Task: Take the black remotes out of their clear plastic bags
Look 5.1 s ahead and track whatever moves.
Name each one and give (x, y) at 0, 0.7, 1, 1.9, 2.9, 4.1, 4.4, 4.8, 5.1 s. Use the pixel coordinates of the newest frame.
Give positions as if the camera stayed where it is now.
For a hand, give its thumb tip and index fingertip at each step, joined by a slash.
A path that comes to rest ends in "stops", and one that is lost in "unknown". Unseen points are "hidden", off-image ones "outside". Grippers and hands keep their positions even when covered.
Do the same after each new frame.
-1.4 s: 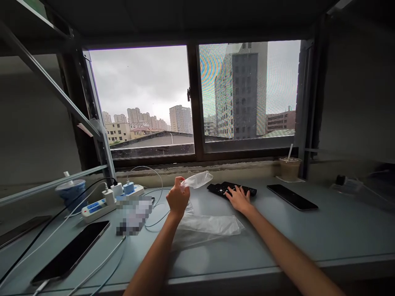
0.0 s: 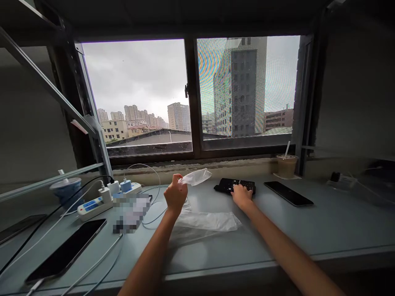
empty clear plastic bag: (195, 177) (198, 178) (209, 187) (204, 195) (202, 225) (206, 221) stops
black remote in clear plastic bag: hidden hidden hidden hidden (180, 192) (186, 201) (191, 199) (198, 198) (199, 198)
left hand: (182, 184)/(181, 179) (184, 184)/(184, 179) (194, 189)/(195, 181) (198, 190)/(188, 200) (198, 220)/(196, 219) (187, 204)/(186, 202) (193, 193)/(194, 195) (203, 192)/(203, 195) (207, 193)/(207, 196)
right hand: (233, 193)/(233, 192) (236, 191)/(232, 191) (225, 173)/(216, 180) (216, 181)/(216, 180) (207, 223)/(201, 214) (213, 191)/(211, 191) (205, 197)/(206, 199) (204, 198)/(200, 198) (205, 203)/(204, 207)

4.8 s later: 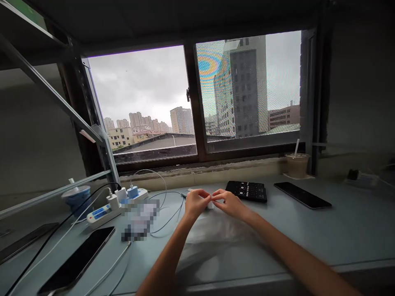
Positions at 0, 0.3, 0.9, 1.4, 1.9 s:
black remote in clear plastic bag: (206, 202) (207, 202) (212, 202) stops
left hand: (210, 197)/(211, 199) (214, 197)/(215, 200) (204, 208)/(212, 201) (203, 182)/(195, 196) (198, 179)/(191, 196)
right hand: (212, 203)/(208, 202) (213, 208)/(212, 212) (222, 201)/(220, 200) stops

